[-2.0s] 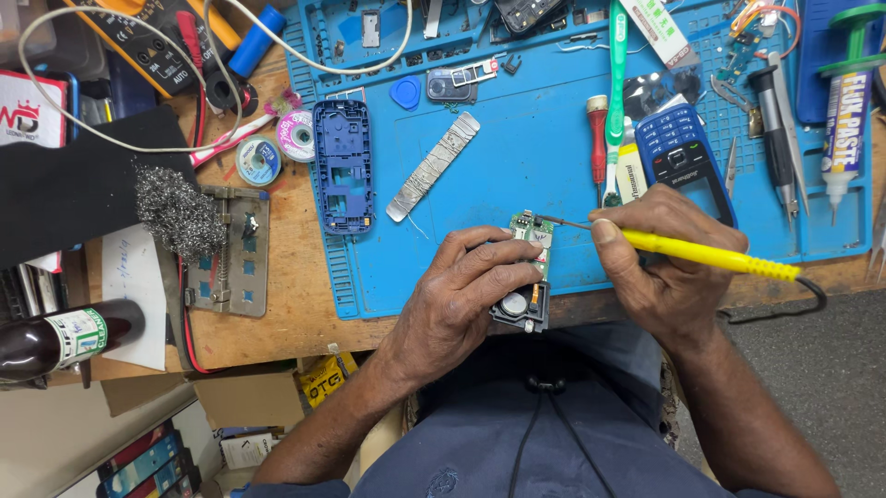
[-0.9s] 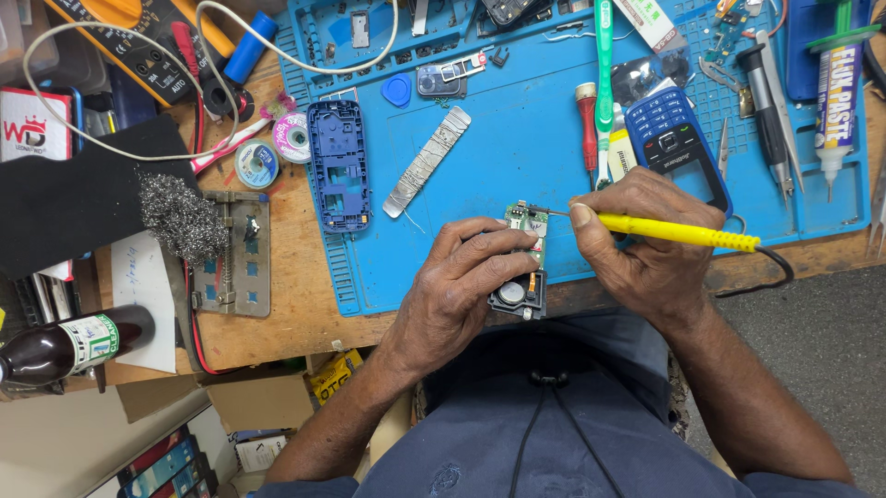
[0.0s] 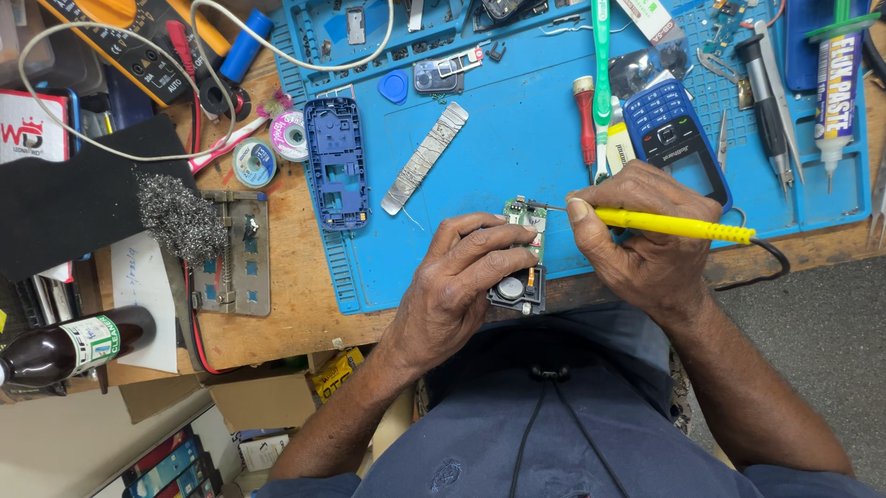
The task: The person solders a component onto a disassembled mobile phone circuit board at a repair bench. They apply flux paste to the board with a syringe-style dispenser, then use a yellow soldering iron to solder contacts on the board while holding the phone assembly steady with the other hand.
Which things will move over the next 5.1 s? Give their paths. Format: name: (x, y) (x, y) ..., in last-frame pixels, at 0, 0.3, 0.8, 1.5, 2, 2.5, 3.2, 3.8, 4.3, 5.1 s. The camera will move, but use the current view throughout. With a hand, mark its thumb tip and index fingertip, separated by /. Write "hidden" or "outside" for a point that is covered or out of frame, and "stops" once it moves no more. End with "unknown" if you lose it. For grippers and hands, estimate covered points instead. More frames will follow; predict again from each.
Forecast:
yellow soldering iron: (648, 223) (654, 223) (649, 224) (648, 224) (645, 222) (650, 222) (643, 222) (646, 220) outside (784, 167)
phone circuit board assembly: (519, 256) (520, 257) (521, 256) (517, 256) (516, 256) (513, 254) (513, 253) (513, 254) (500, 256) (504, 250)
flux paste syringe with green plunger: (836, 77) (836, 77) (836, 77) (836, 77) (836, 77) (836, 77) (836, 77) (836, 77) (836, 77) (867, 119)
left hand: (492, 275)/(534, 255) (491, 274)/(534, 256) (494, 275)/(534, 256) (484, 278)/(530, 255) (498, 277)/(532, 255) (503, 281)/(528, 254) (502, 275)/(527, 252) (501, 277)/(525, 253) (494, 284)/(511, 253) (508, 278)/(511, 251)
right hand: (572, 200)/(581, 206) (577, 199)/(583, 205) (575, 200)/(581, 205) (572, 202)/(578, 205) (568, 202)/(573, 206) (572, 200)/(579, 201) (568, 200)/(576, 204) (572, 199)/(578, 203) (820, 120)/(836, 93) (852, 105)/(883, 69)

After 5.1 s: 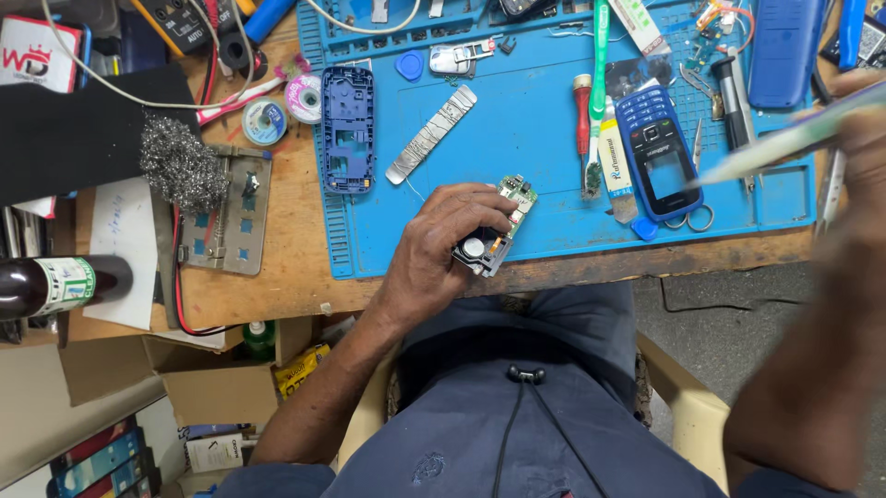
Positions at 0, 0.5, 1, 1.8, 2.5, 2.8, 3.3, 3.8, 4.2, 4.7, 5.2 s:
yellow soldering iron: (746, 161) (698, 161) (684, 162) (681, 161) (753, 174) outside (754, 251) (646, 233) (624, 246) (616, 248) (613, 248)
phone circuit board assembly: (497, 225) (491, 221) (492, 222) (492, 221) (493, 220) (493, 223) (508, 241) (502, 239) stops
flux paste syringe with green plunger: (810, 134) (609, 140) (598, 142) (596, 143) (662, 134) (831, 99) (794, 61) stops
left hand: (497, 254)/(505, 224) (496, 248)/(497, 223) (498, 249)/(498, 224) (501, 249)/(499, 224) (500, 247)/(500, 222) (497, 254)/(503, 223) (478, 260)/(513, 240) (486, 273)/(507, 241) (477, 273)/(508, 244) stops
right hand: (798, 125)/(822, 99) (599, 155)/(689, 116) (587, 157)/(669, 115) (581, 162)/(656, 123) (656, 152)/(753, 119) (836, 61)/(847, 50) (702, 195)/(709, 180) (595, 213)/(607, 194) (578, 217)/(585, 209) (567, 220)/(575, 214) (562, 221)/(570, 214)

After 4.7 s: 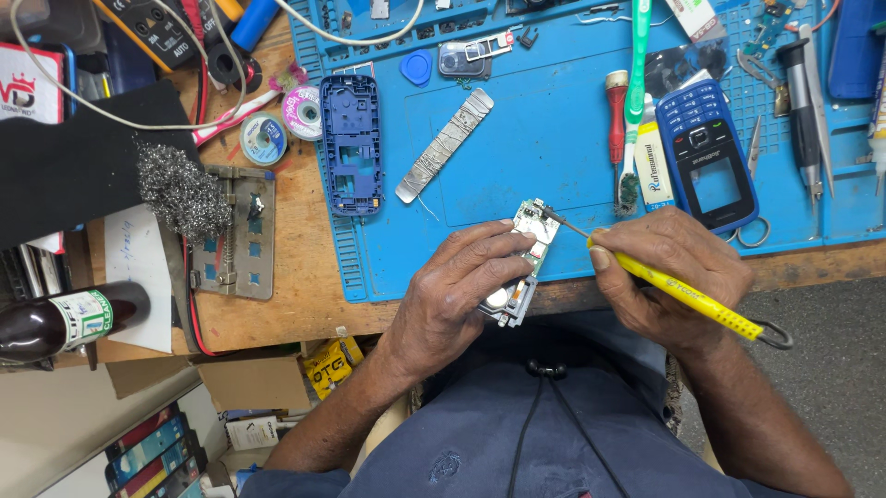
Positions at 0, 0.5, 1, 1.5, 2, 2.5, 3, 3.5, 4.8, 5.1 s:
left hand: (489, 294)/(527, 266) (489, 291)/(526, 267) (488, 291)/(526, 268) (489, 292)/(527, 268) (505, 293)/(525, 264) stops

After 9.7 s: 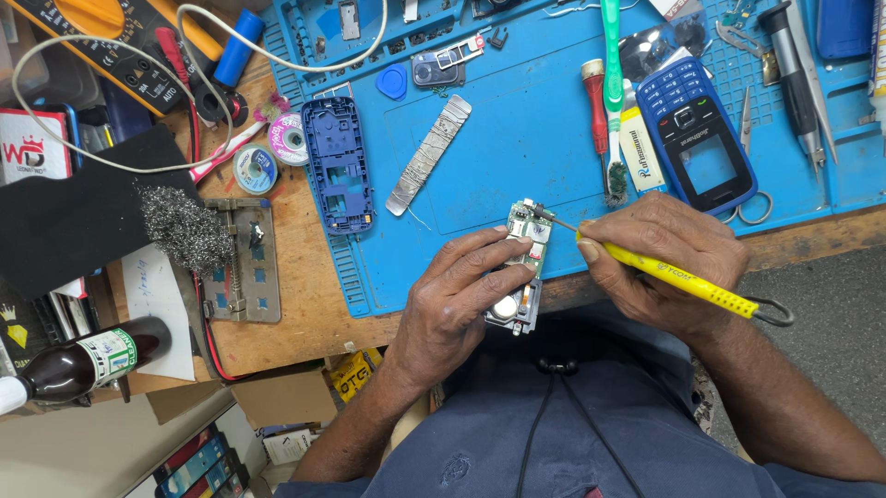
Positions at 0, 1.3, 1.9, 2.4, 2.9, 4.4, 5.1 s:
yellow soldering iron: (649, 266) (648, 265) (652, 263) (650, 263) (656, 263) (651, 266) (672, 238)
right hand: (581, 237)/(592, 231) (581, 236)/(591, 230) (586, 234)/(594, 231) (582, 236)/(592, 230) (589, 233)/(598, 230) (583, 236)/(593, 231) (597, 212)/(608, 209)

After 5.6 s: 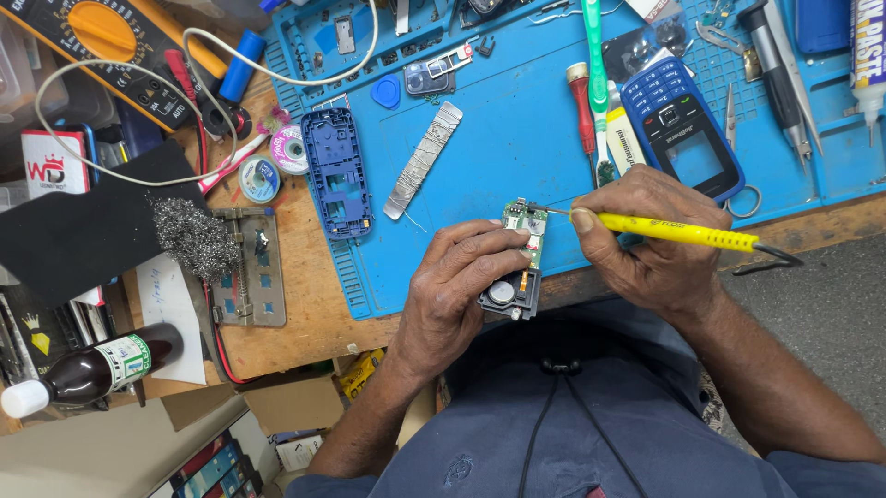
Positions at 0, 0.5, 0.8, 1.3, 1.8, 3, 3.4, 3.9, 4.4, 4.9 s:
yellow soldering iron: (651, 228) (649, 227) (650, 227) (653, 225) (649, 226) (711, 242) (682, 235) (669, 229) (655, 220) (647, 221)
phone circuit board assembly: (516, 260) (516, 261) (517, 261) (517, 262) (517, 262) (512, 265) (513, 266) (502, 257) stops
left hand: (497, 275)/(524, 253) (497, 277)/(525, 255) (496, 277)/(527, 256) (497, 278)/(526, 255) (491, 276)/(526, 255) (494, 290)/(519, 267) (486, 286)/(521, 264) (501, 285)/(509, 252) stops
right hand: (575, 209)/(585, 209) (572, 209)/(582, 209) (572, 209)/(582, 209) (576, 207)/(585, 207) (574, 207)/(583, 207) (644, 211)/(649, 204) (613, 209)/(619, 206) (597, 203)/(607, 200) (580, 201)/(593, 203) (572, 206)/(584, 205)

